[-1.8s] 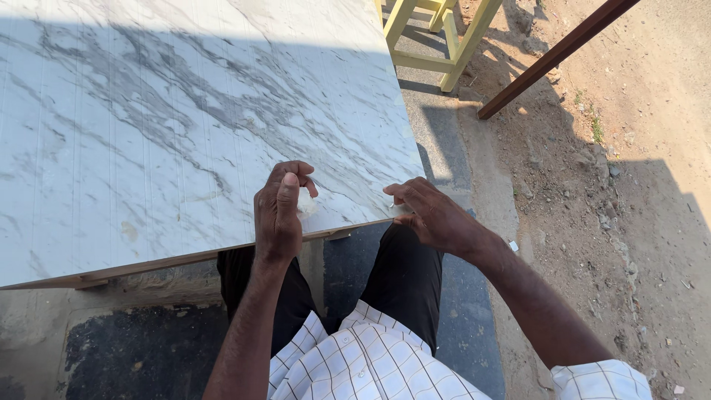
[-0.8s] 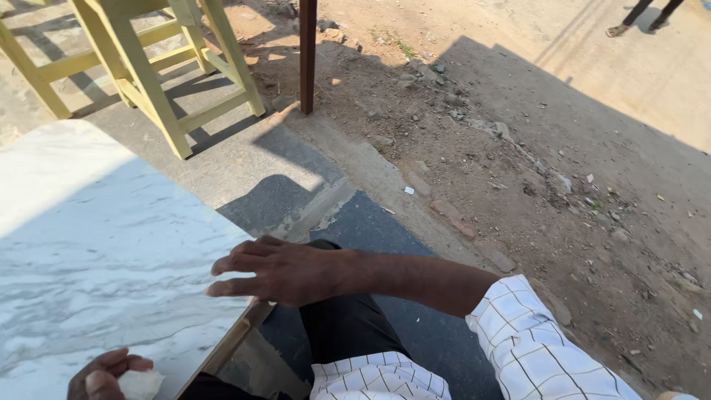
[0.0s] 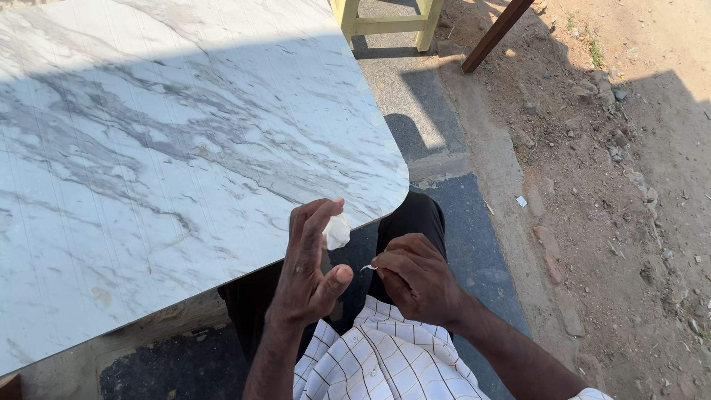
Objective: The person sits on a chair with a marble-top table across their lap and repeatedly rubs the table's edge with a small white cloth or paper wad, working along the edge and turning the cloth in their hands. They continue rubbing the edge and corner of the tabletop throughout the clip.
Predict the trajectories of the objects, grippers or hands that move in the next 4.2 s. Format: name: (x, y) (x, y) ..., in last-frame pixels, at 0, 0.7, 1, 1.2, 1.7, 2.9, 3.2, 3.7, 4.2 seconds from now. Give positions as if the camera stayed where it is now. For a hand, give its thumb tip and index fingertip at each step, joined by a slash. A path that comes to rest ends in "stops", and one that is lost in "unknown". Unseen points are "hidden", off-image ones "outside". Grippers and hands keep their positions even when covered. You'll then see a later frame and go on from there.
marble-top wooden table: (150, 150) (150, 150) (150, 150) (150, 150) (150, 150) (150, 150) (150, 150) (235, 111) (249, 79)
small white crumpled wad: (336, 231) (305, 220) (308, 222) (309, 222) (312, 224) (296, 218) (273, 218) hidden hidden
left hand: (331, 265)/(323, 197) (292, 192)/(306, 203) (292, 190)/(312, 206) (296, 193)/(313, 201) (297, 192)/(315, 194) (276, 187)/(292, 215) (246, 191)/(258, 186) (238, 156)/(239, 148) (283, 95)/(287, 108)
right hand: (385, 270)/(380, 260) (381, 221)/(377, 203) (390, 218)/(384, 192) (390, 214)/(382, 206) (399, 223)/(386, 197) (418, 160)/(415, 151) (335, 92)/(350, 53) (340, 99)/(351, 91) (320, 93)/(332, 84)

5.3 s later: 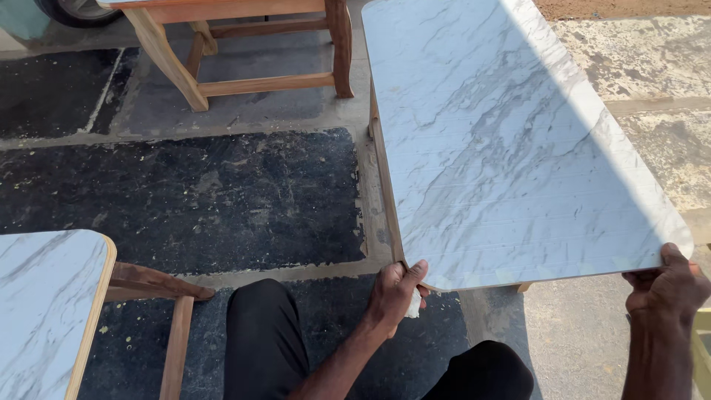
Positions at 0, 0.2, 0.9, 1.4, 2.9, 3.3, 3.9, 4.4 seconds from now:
marble-top wooden table: (505, 133) (471, 136) (344, 135) (277, 133) stops
small white crumpled wad: (412, 303) (367, 293) (322, 189) hidden hidden (327, 279) (323, 289) (320, 293)
left hand: (423, 262)/(428, 279) (372, 248)/(381, 268) (310, 146)/(334, 164) (339, 177)/(332, 206) (332, 253)/(331, 255) (321, 243)/(338, 257) (303, 251)/(331, 263) (304, 256)/(330, 268)
right hand: (669, 249)/(664, 246) (635, 272)/(625, 268) (363, 277)/(356, 247) (340, 246)/(332, 230) (326, 236)/(324, 221) (344, 205)/(344, 195) (356, 262)/(348, 250) (353, 260)/(337, 241)

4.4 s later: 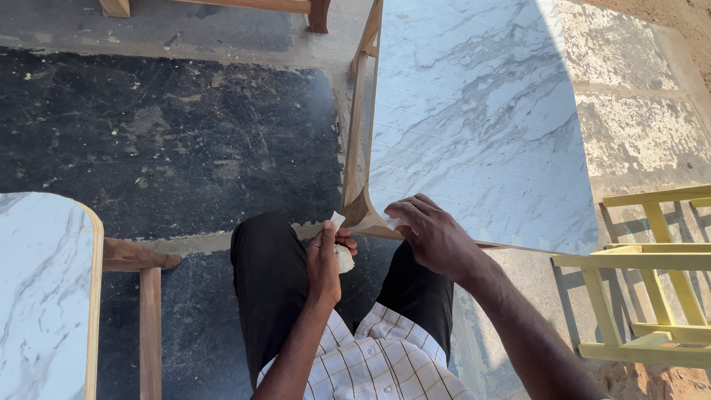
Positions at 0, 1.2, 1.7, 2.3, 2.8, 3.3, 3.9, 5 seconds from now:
small white crumpled wad: (343, 259) (339, 270) (333, 274) (340, 271) (334, 291) (349, 277) (354, 278) (349, 273)
left hand: (326, 221)/(349, 233) (325, 234)/(345, 243) (310, 242)/(341, 236) (306, 242)/(333, 227) (301, 250)/(338, 231) (342, 250)/(358, 248) (356, 258)/(367, 254) (342, 251)/(350, 251)
right hand: (401, 229)/(387, 209) (395, 258)/(386, 244) (365, 278)/(354, 262) (342, 291)/(357, 265) (388, 252)/(390, 238) (377, 276)/(386, 253) (411, 237)/(411, 208) (364, 286)/(357, 268)

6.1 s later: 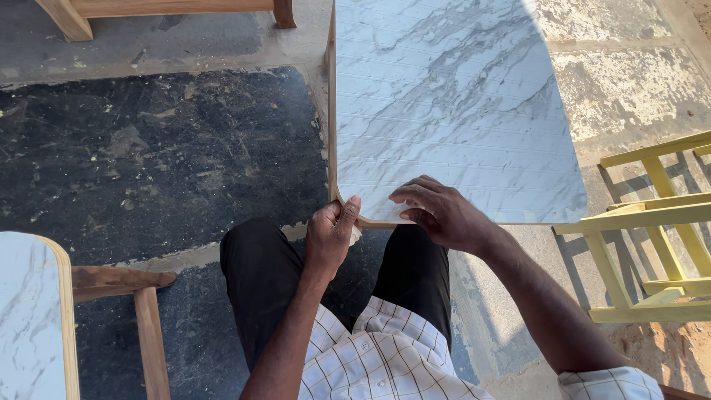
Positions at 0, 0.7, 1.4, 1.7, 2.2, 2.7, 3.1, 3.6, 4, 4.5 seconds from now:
small white crumpled wad: (354, 233) (358, 233) (304, 242) (347, 276) (364, 202) (372, 195) (371, 195) (372, 199) (338, 231) (394, 248)
left hand: (356, 199)/(361, 221) (357, 200)/(363, 221) (288, 249)/(296, 218) (355, 252)/(355, 258) (385, 188)/(386, 178) (394, 185)/(390, 171) (393, 187)/(389, 174) (395, 189)/(390, 178) (340, 260)/(335, 215) (429, 259)/(398, 246)
right hand: (405, 212)/(390, 199) (409, 220)/(402, 180) (349, 298)/(333, 278) (409, 256)/(412, 232) (426, 230)/(421, 218) (436, 223)/(424, 207) (438, 213)/(420, 190) (432, 233)/(426, 218) (388, 281)/(376, 257) (463, 238)/(461, 211)

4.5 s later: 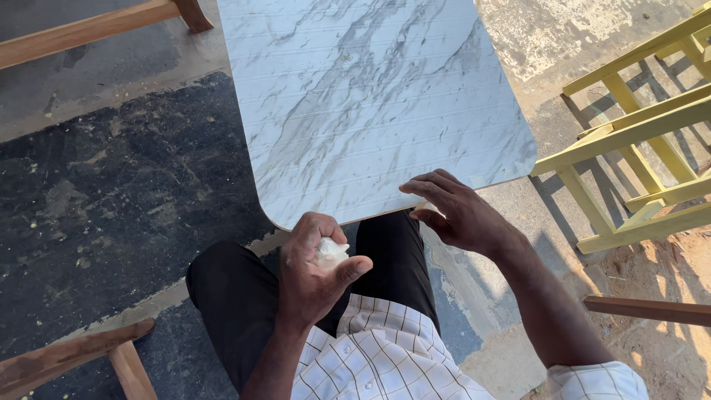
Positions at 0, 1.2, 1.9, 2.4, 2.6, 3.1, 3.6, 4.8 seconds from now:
small white crumpled wad: (330, 253) (321, 192) (380, 234) (346, 182) (346, 183) (345, 185) (347, 185) hidden
left hand: (368, 257)/(338, 248) (345, 181)/(338, 170) (398, 288)/(389, 214) (377, 172)/(357, 172) (374, 174)/(364, 168) (372, 175)/(362, 171) (375, 176)/(364, 172) (380, 163)/(381, 164)
right hand: (413, 217)/(404, 189) (412, 219)/(397, 192) (394, 291)/(376, 271) (438, 209)/(425, 187) (443, 207)/(424, 190) (443, 203)/(434, 188) (453, 197)/(438, 186) (468, 195)/(459, 181)

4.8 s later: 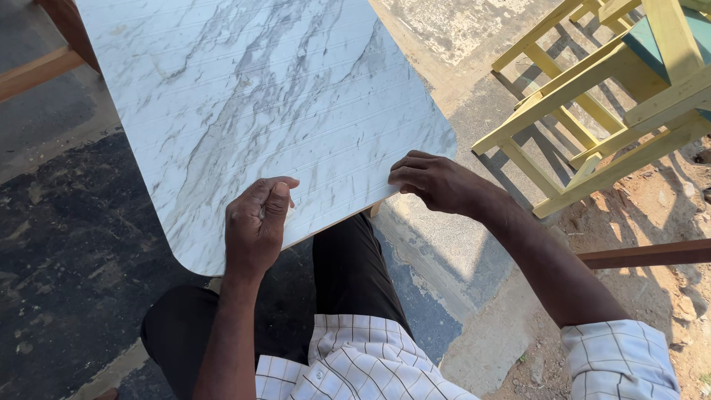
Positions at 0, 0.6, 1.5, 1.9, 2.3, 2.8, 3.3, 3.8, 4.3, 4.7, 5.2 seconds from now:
small white crumpled wad: hidden (264, 230) (252, 233) (374, 221) (356, 194) (351, 190) (351, 190) (336, 177) (408, 205) (367, 175) (338, 168)
left hand: (287, 184)/(295, 183) (258, 200)/(266, 220) (274, 209)/(270, 226) (403, 256)/(372, 202) (352, 167)/(352, 194) (344, 160)/(350, 185) (346, 164)/(352, 186) (340, 172)/(334, 154) (438, 198)/(417, 193) (361, 145)/(363, 171) (358, 157)/(348, 146)
right hand: (400, 192)/(389, 180) (403, 198)/(390, 188) (409, 234)/(403, 226) (404, 258)/(388, 249) (422, 169)/(409, 163) (431, 169)/(414, 158) (429, 172)/(407, 169) (431, 209)/(425, 203) (441, 214)/(426, 202) (440, 161)/(426, 152) (435, 162)/(417, 146)

